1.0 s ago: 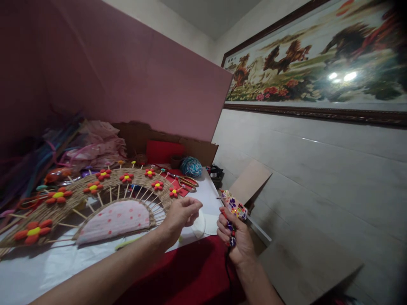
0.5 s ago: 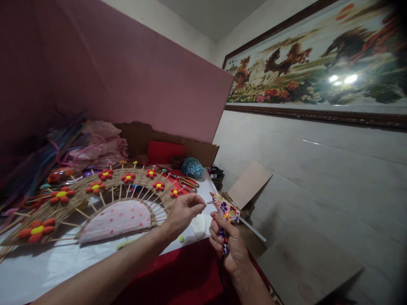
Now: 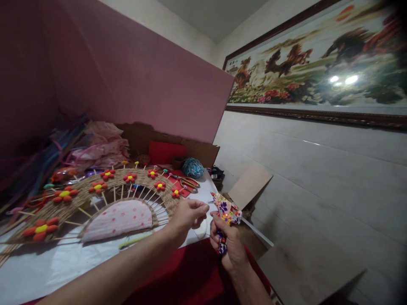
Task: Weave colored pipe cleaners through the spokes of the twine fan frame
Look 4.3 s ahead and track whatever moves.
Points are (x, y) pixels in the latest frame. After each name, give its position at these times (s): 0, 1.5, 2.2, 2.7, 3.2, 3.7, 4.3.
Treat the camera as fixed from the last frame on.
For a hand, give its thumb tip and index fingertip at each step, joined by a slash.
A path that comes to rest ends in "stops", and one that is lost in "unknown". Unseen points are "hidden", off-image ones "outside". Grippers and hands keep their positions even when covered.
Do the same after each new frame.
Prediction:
floral-patterned hot glue gun: (225, 212) (219, 212) (226, 206) (231, 206) (235, 205) (235, 209) (225, 212)
left hand: (213, 206)/(207, 211) (205, 157)/(203, 160) (198, 185)/(194, 192) (203, 189)/(199, 194) (211, 213)/(205, 217) (201, 194)/(196, 199) (200, 191)/(200, 199)
right hand: (215, 214)/(214, 218) (208, 211)/(211, 210) (215, 204)/(217, 203) (218, 211)/(217, 206) (223, 209)/(221, 205) (224, 213)/(223, 209) (213, 216)/(210, 214)

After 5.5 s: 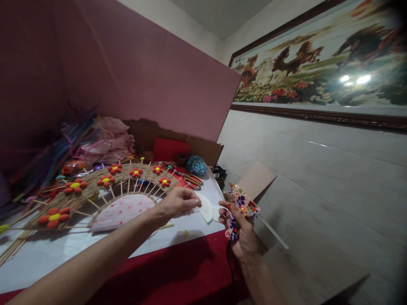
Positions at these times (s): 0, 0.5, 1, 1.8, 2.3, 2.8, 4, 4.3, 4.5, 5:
floral-patterned hot glue gun: (242, 205) (236, 208) (221, 205) (220, 208) (218, 208) (221, 211) (222, 209) (225, 209) (224, 209) (214, 208)
small light-green pipe cleaner coil: (186, 233) (186, 233) (186, 233) (186, 233) (186, 233) (186, 233) hidden hidden hidden (194, 218)
left hand: (205, 201)/(198, 207) (186, 165)/(182, 171) (196, 188)/(190, 201) (190, 190)/(187, 200) (157, 139)/(157, 142) (234, 191)/(241, 193) (183, 231)/(186, 236) (184, 228)/(189, 233) (191, 218)/(190, 220) (197, 218)/(191, 221)
right hand: (230, 205)/(228, 202) (226, 208)/(223, 209) (211, 214)/(209, 212) (212, 215)/(206, 221) (211, 214)/(205, 223) (210, 215)/(206, 223) (212, 216)/(210, 211) (215, 216)/(217, 205) (214, 216)/(215, 205) (198, 217)/(199, 219)

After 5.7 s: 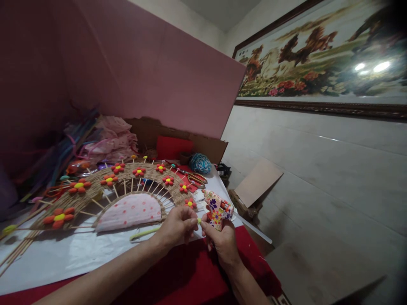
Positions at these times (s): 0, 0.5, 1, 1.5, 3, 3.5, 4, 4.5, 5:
floral-patterned hot glue gun: (217, 208) (216, 209) (218, 209) (218, 210) (217, 209) (215, 215) (213, 222) (213, 220) (218, 223)
small light-green pipe cleaner coil: (199, 220) (199, 221) (201, 221) (202, 221) (200, 223) (188, 202) (188, 203) (188, 204) (196, 208)
left hand: (205, 219)/(196, 221) (205, 220)/(197, 223) (204, 221)/(200, 220) (206, 222)/(199, 221) (201, 220)/(201, 222) (188, 203)/(186, 203) (188, 204)/(185, 207) (188, 204)/(187, 206) (194, 209)/(196, 210)

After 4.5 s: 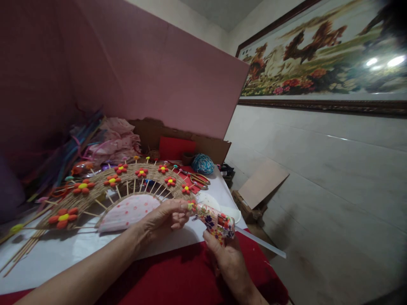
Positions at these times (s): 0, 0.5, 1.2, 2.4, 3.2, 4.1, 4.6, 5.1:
floral-patterned hot glue gun: (216, 223) (221, 226) (223, 229) (225, 238) (225, 241) hidden hidden hidden
small light-green pipe cleaner coil: (190, 206) (197, 210) (200, 212) (201, 213) (200, 210) (200, 214) (199, 211) (193, 206)
left hand: (190, 205)/(189, 208) (196, 211)/(198, 212) (201, 213)/(206, 213) (200, 214)/(203, 215) (199, 210)/(202, 213) (200, 214)/(205, 219) (198, 214)/(199, 215) (193, 207)/(192, 209)
right hand: (206, 231)/(205, 234) (207, 237)/(206, 254) (208, 239)/(209, 247) (209, 246)/(209, 239) (211, 250)/(213, 239) unknown

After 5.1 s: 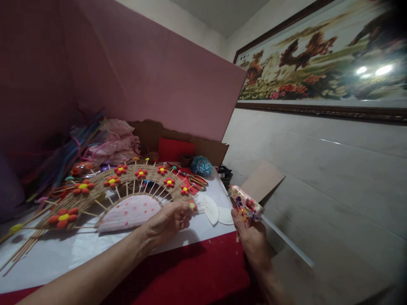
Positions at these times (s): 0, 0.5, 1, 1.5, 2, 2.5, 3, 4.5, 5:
small light-green pipe cleaner coil: (192, 206) (188, 201) (194, 185) hidden hidden hidden hidden (199, 193) (199, 194)
left hand: (192, 207)/(191, 209) (187, 202)/(184, 205) (195, 184)/(191, 188) (201, 185)/(201, 184) (209, 190)/(206, 190) (214, 192)/(214, 191) (213, 193)/(213, 191) (177, 211)/(180, 213) (177, 210)/(179, 213)

